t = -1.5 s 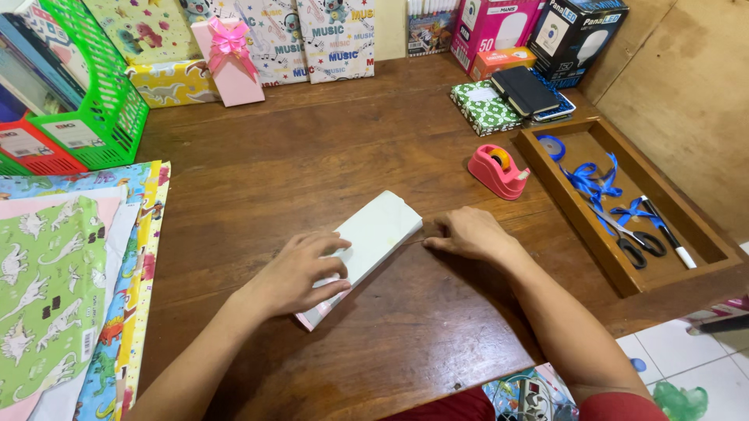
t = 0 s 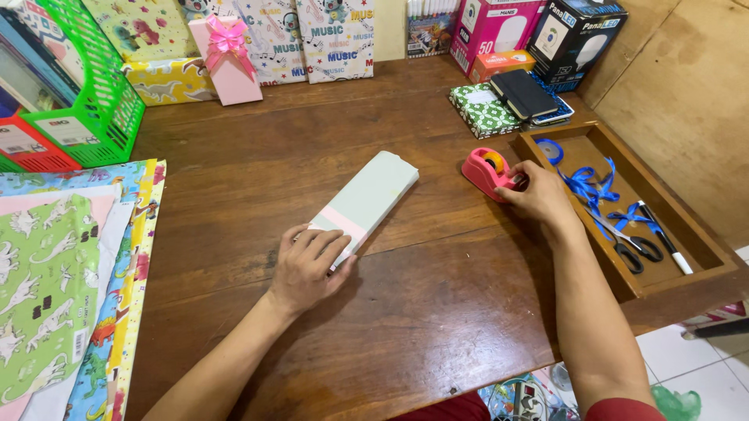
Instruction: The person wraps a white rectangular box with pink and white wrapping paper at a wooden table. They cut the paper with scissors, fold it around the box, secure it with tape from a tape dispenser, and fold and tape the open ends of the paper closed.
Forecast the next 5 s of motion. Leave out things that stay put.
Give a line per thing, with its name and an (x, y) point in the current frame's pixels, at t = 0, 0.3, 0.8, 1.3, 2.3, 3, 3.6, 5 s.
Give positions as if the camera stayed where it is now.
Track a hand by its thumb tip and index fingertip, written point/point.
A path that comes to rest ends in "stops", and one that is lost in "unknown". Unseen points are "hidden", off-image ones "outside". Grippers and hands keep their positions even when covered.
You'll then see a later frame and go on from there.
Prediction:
pink tape dispenser: (490, 174) (462, 188) (460, 187) (460, 186) (462, 185) (464, 182) (465, 189) (465, 189)
left hand: (352, 258)/(346, 238) (365, 257)/(360, 236) (477, 218)/(473, 172) (477, 213)/(483, 187) (477, 213)/(486, 191) (477, 206)/(465, 206) (468, 193)/(464, 188) (365, 223)/(356, 221)
right hand: (498, 192)/(512, 174) (473, 207)/(484, 192) (483, 187)/(482, 192) (501, 198)/(497, 207) (492, 207)/(492, 215) (485, 221)/(481, 220) (491, 212)/(470, 195) (379, 227)/(378, 243)

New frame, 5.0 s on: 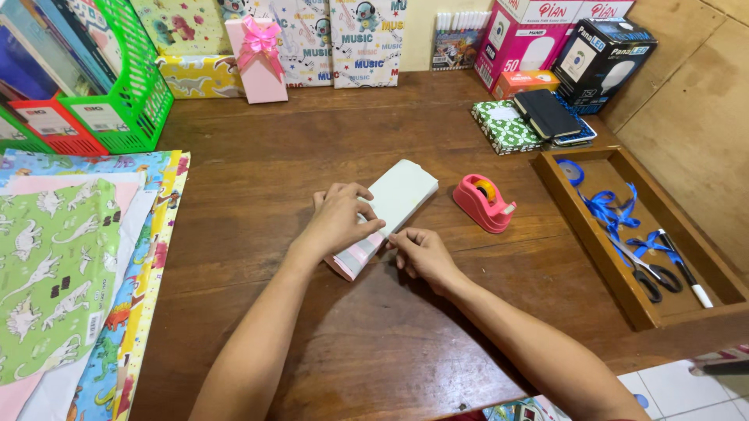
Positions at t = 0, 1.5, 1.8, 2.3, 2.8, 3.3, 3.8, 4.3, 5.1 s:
box wrapped in pale paper with pink stripes: (383, 216) (384, 215) (384, 215) (383, 214) (380, 214) (390, 210) (396, 217) (396, 223) (386, 215)
left hand: (380, 228)/(371, 226) (370, 244)/(381, 230) (369, 241)/(379, 234) (373, 262)/(377, 233) (374, 253)/(379, 232) (380, 240)/(380, 220) (383, 244)/(386, 223) (378, 249)/(384, 228) (386, 236)/(382, 218)
right hand: (393, 235)/(391, 250) (392, 237)/(390, 249) (390, 239)/(392, 253) (388, 239)/(391, 255) (389, 239)/(391, 255) (390, 235)/(394, 250) (392, 226)/(392, 234) (403, 241)/(394, 235) (403, 243)/(395, 221)

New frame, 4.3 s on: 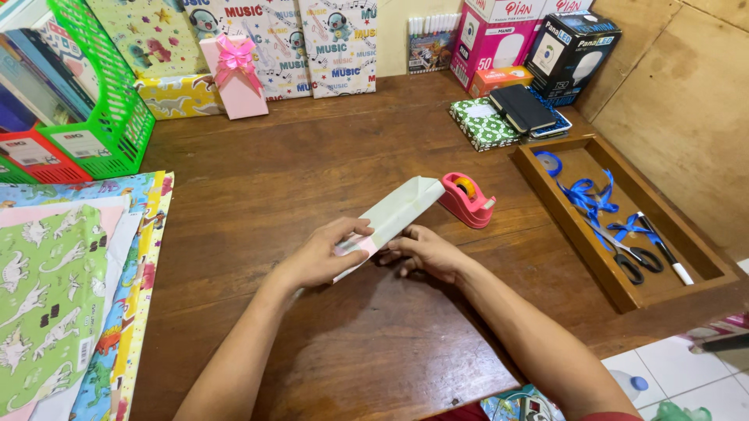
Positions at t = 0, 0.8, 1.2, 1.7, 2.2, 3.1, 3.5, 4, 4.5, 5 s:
box wrapped in pale paper with pink stripes: (382, 226) (371, 219) (366, 220) (387, 239) (386, 237) (365, 248) (377, 254) (409, 205) (367, 254) (323, 310)
left hand: (366, 253)/(370, 231) (372, 240)/(368, 221) (379, 245)/(364, 215) (394, 265)/(381, 228) (373, 257)/(367, 229) (380, 266)/(378, 241) (377, 278)/(372, 217) (349, 236)/(355, 210) (325, 236)/(321, 190) (352, 253)/(354, 250)
right hand: (390, 243)/(382, 238) (391, 245)/(382, 224) (403, 242)/(382, 223) (400, 231)/(396, 223) (423, 225)/(421, 201) (397, 266)/(388, 237) (421, 244)/(405, 237) (476, 175)/(464, 176) (422, 210)/(409, 213) (525, 216)/(519, 207)

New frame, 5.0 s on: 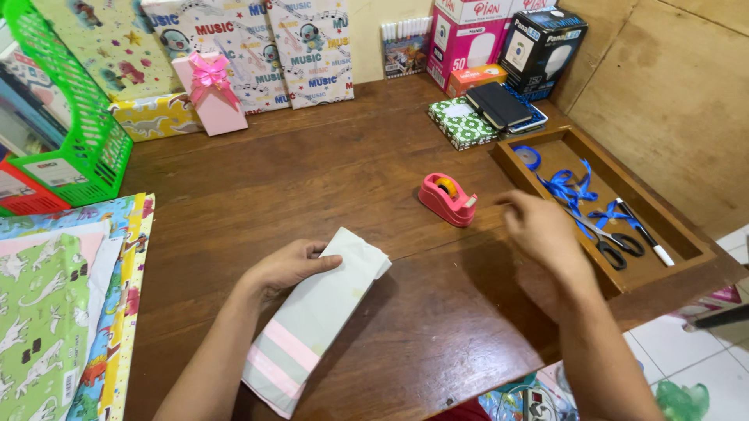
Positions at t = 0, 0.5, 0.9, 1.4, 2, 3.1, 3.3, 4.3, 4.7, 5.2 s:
box wrapped in pale paper with pink stripes: (316, 320) (319, 322) (292, 295) (299, 297) (297, 296) (303, 285) (306, 274) (314, 258) stops
black-handled scissors: (604, 237) (606, 234) (645, 213) (433, 255) (425, 256) (420, 252) (437, 257) (406, 235) stops
left hand: (341, 261)/(343, 257) (355, 323)/(343, 249) (344, 303)/(335, 252) (350, 266)/(337, 249) (344, 256)/(345, 255) (343, 234)/(340, 222) (330, 220)/(326, 194) (323, 208)/(304, 163) (326, 210)/(307, 164) (319, 214)/(299, 160)
right hand: (509, 211)/(502, 202) (618, 255)/(618, 231) (654, 234)/(658, 205) (443, 266)/(427, 243) (421, 273)/(420, 246) (413, 262)/(414, 248) (448, 271)/(445, 248) (422, 266)/(412, 226) (423, 252)/(409, 227) (425, 248)/(410, 223)

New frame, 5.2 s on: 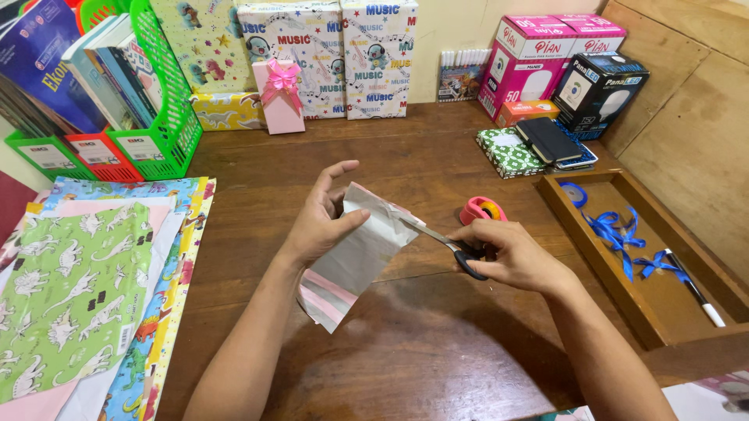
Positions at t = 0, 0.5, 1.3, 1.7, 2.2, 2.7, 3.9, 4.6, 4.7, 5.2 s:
box wrapped in pale paper with pink stripes: (355, 256) (361, 258) (366, 260) (371, 263) (372, 268) (371, 273) (353, 186) (363, 177) (361, 176) (386, 186)
black-handled scissors: (453, 246) (451, 245) (447, 242) (443, 242) (439, 239) (434, 239) (442, 263) (445, 267) (445, 269) (419, 259)
thin strip of wrapping paper: hidden hidden hidden hidden hidden (427, 219) (462, 246) stops
left hand: (367, 215)/(355, 163) (374, 219)/(358, 165) (379, 223)/(363, 165) (389, 230)/(372, 169) (396, 236)/(380, 172) (402, 241)/(386, 172) (329, 181)/(315, 160) (326, 179)/(311, 162) (326, 181)/(311, 164) (351, 194)/(336, 176)
right hand: (462, 264)/(451, 237) (461, 265)/(450, 237) (453, 263)/(444, 238) (443, 270)/(455, 232) (439, 266)/(459, 227) (437, 268)/(460, 230) (451, 270)/(455, 262) (461, 280)/(458, 268) (460, 284)/(458, 270) (422, 243)/(413, 224)

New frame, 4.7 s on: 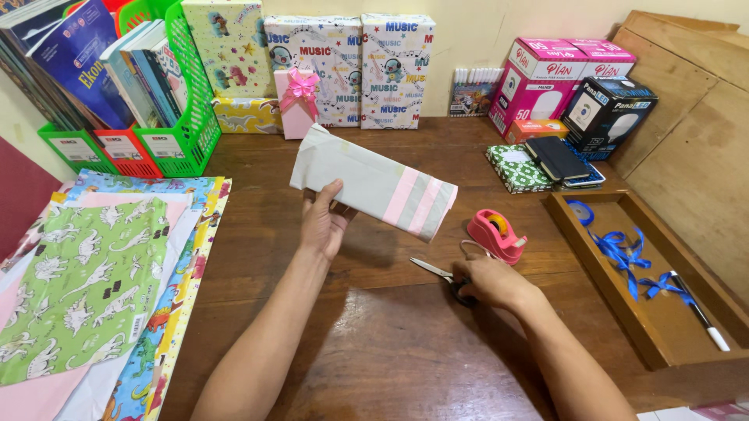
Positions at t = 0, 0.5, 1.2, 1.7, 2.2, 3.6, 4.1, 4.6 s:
box wrapped in pale paper with pink stripes: (372, 182) (396, 194) (368, 280) (377, 279) (372, 266) stops
black-handled scissors: (449, 278) (425, 266) (425, 266) (440, 273) (453, 279) (474, 267) (468, 266) (465, 265)
left hand: (338, 186)/(324, 168) (362, 199)/(348, 181) (387, 249)/(393, 230) (406, 239)/(409, 236) (396, 220)/(398, 215) (395, 226)/(399, 221) stops
right hand: (464, 294)/(462, 280) (429, 250)/(421, 232) (413, 274)/(408, 266) (433, 258)/(422, 260) (464, 275)/(464, 246) (480, 303)/(467, 259) (472, 299)/(460, 259) (468, 295)/(461, 260)

